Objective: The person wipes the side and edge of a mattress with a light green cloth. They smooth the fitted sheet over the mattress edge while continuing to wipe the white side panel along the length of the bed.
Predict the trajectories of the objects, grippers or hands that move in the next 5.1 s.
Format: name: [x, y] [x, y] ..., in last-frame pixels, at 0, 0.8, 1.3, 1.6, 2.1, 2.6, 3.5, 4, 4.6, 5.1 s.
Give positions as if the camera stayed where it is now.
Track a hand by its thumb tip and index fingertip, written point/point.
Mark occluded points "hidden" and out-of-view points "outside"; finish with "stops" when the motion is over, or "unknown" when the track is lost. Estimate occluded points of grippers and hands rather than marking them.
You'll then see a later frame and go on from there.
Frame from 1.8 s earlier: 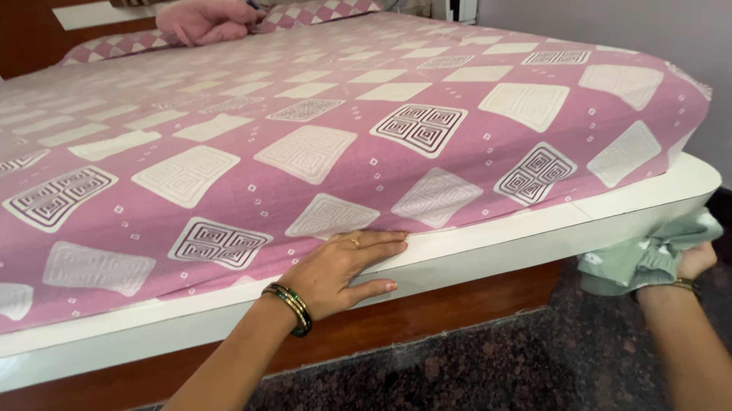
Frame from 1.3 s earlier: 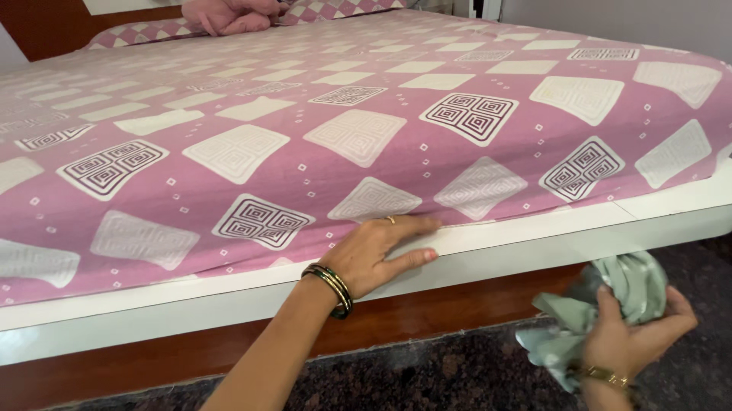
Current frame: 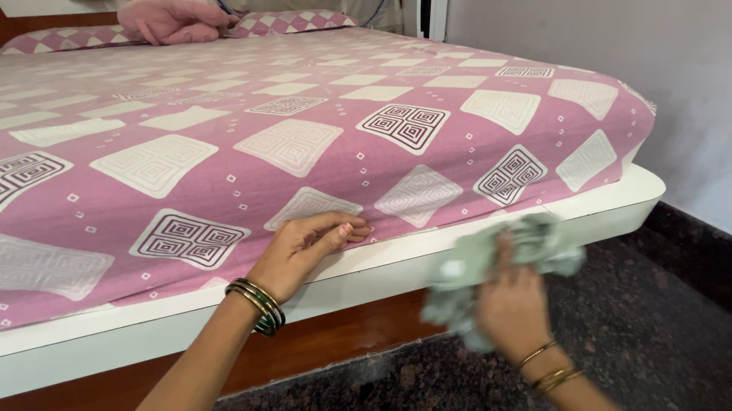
light green cloth with white flowers: [501, 265] [423, 253] [626, 239] [432, 351] [414, 299] [543, 354] [389, 305] [424, 323] [476, 329] [494, 359]
left hand: [348, 228]/[363, 223] [325, 215]/[357, 223] [330, 216]/[354, 225] [335, 218]/[354, 227] [331, 220]/[349, 233] [341, 218]/[355, 230] [342, 226]/[353, 234] [339, 224]/[351, 229] stops
right hand: [484, 287]/[500, 260] [431, 294]/[399, 251] [606, 246]/[635, 212] [446, 320]/[417, 312] [509, 246]/[471, 236] [541, 327]/[534, 325] [383, 331]/[376, 301] [435, 331]/[410, 326] [478, 333]/[459, 312] [475, 372]/[477, 343]

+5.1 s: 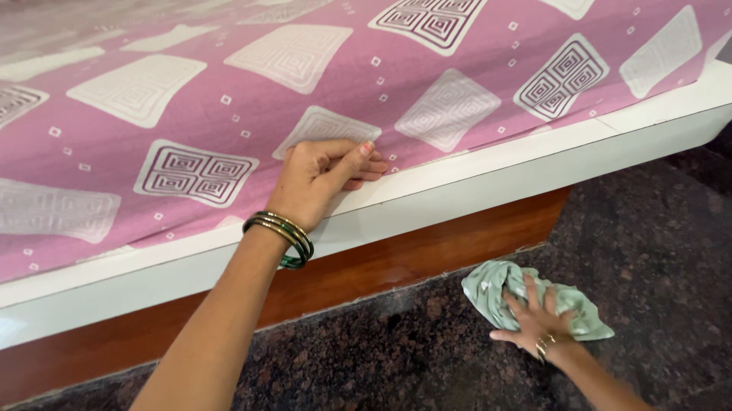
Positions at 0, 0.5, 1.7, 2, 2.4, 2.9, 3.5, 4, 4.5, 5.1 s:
light green cloth with white flowers: [528, 299] [411, 249] [531, 258] [556, 260] [712, 145] [696, 99] [647, 118] outside [712, 121] [636, 67]
left hand: [367, 146]/[379, 156] [424, 200]/[425, 170] [481, 210]/[496, 157] [482, 209]/[499, 158] [471, 229]/[499, 159] [461, 238]/[494, 163] [603, 139]/[605, 133] outside outside outside/[690, 71]
right hand: [508, 311]/[510, 284] [413, 240]/[450, 214] [539, 186]/[573, 177] [557, 233]/[566, 230] [617, 200]/[654, 174] [699, 129]/[705, 107] [699, 148]/[672, 113] outside [692, 103]/[691, 92] [600, 56]/[605, 34]

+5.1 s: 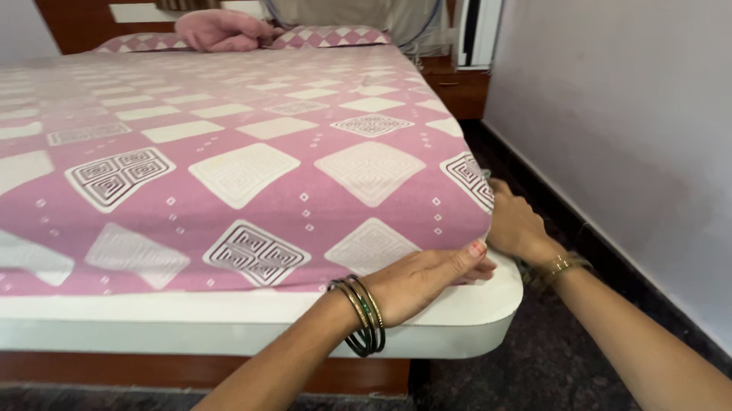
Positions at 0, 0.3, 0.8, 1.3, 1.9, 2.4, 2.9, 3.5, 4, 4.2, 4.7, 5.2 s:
light green cloth with white flowers: [509, 234] [501, 311] [349, 361] [461, 331] [503, 340] [509, 289] [461, 156] [471, 210] [464, 168] [472, 94] [363, 78] [355, 89]
left hand: [476, 244]/[487, 269] [406, 273]/[406, 290] [277, 371]/[255, 340] outside/[277, 359] [418, 277]/[417, 267] [567, 234]/[521, 191] [558, 203]/[488, 183] [494, 156]/[467, 119] [465, 149]/[449, 135] [443, 136]/[418, 120] [332, 105]/[306, 104] [328, 110]/[304, 105]
right hand: [466, 215]/[489, 191] [495, 244]/[483, 254] [340, 398]/[296, 382] [486, 343]/[439, 355] [498, 352]/[527, 321] [502, 244]/[499, 225] [464, 185]/[473, 170] [459, 184]/[457, 179] [468, 151]/[470, 142] [471, 88]/[480, 67] [365, 77]/[353, 57] [356, 96]/[343, 93]

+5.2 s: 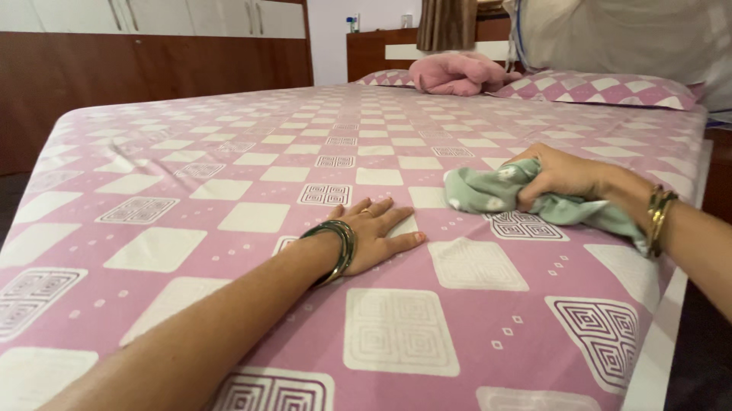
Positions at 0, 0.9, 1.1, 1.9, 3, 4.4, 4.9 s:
light green cloth with white flowers: [526, 194] [507, 395] outside outside outside outside outside
left hand: [422, 239]/[408, 208] outside/[428, 346] outside/[403, 399] outside/[384, 382] outside outside outside
right hand: [522, 207]/[502, 195] outside/[477, 362] outside unknown

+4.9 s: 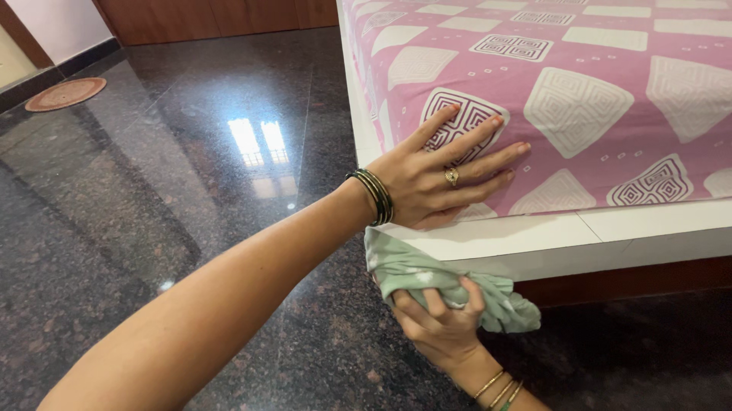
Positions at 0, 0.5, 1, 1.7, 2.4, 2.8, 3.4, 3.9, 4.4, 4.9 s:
light green cloth with white flowers: [440, 283] [708, 253] [690, 264] [633, 326] outside [502, 283] [531, 318] [458, 314] outside [518, 288]
left hand: [479, 218]/[514, 178] [477, 211]/[520, 193] [505, 245]/[546, 233] [497, 249]/[550, 238] [505, 243]/[552, 234] [511, 241]/[545, 226] [518, 247]/[546, 232] [524, 239]/[540, 231] [511, 242]/[533, 234] [516, 241]/[539, 232]
right hand: [397, 302]/[399, 295] [620, 263]/[708, 243] [637, 288]/[730, 251] [655, 306]/outside [693, 287]/outside [461, 263]/[465, 252] [540, 301]/[543, 283] [470, 265]/[454, 245] outside [480, 265]/[509, 256]

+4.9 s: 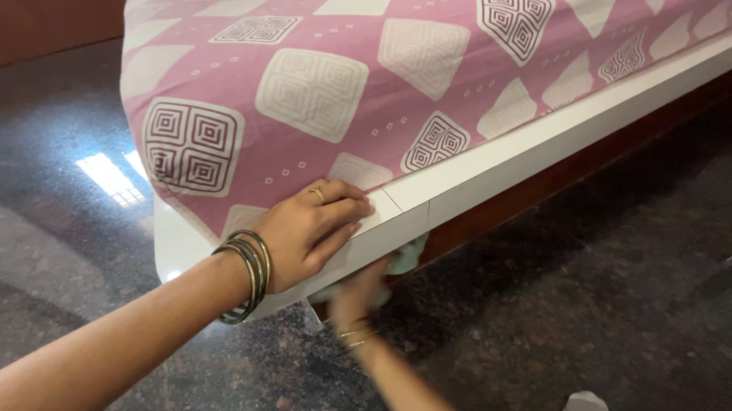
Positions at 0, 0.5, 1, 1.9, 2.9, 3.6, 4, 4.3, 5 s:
light green cloth with white flowers: [391, 265] [412, 268] [419, 263] [481, 213] [425, 241] [501, 222] [441, 268] [575, 180] [655, 128]
left hand: [348, 231]/[366, 213] [352, 233]/[369, 217] [386, 219]/[398, 198] [421, 226]/[450, 169] [412, 237]/[441, 179] [415, 237]/[447, 180] [417, 232]/[447, 177] [432, 229]/[458, 173] [575, 119]/[591, 93]
right hand: [350, 258]/[376, 238] [353, 253]/[387, 241] [403, 229]/[414, 218] [438, 196]/[449, 187] [373, 250]/[372, 226] [435, 221]/[468, 213] [428, 230]/[444, 230] [573, 173]/[580, 157] [628, 68]/[624, 98]

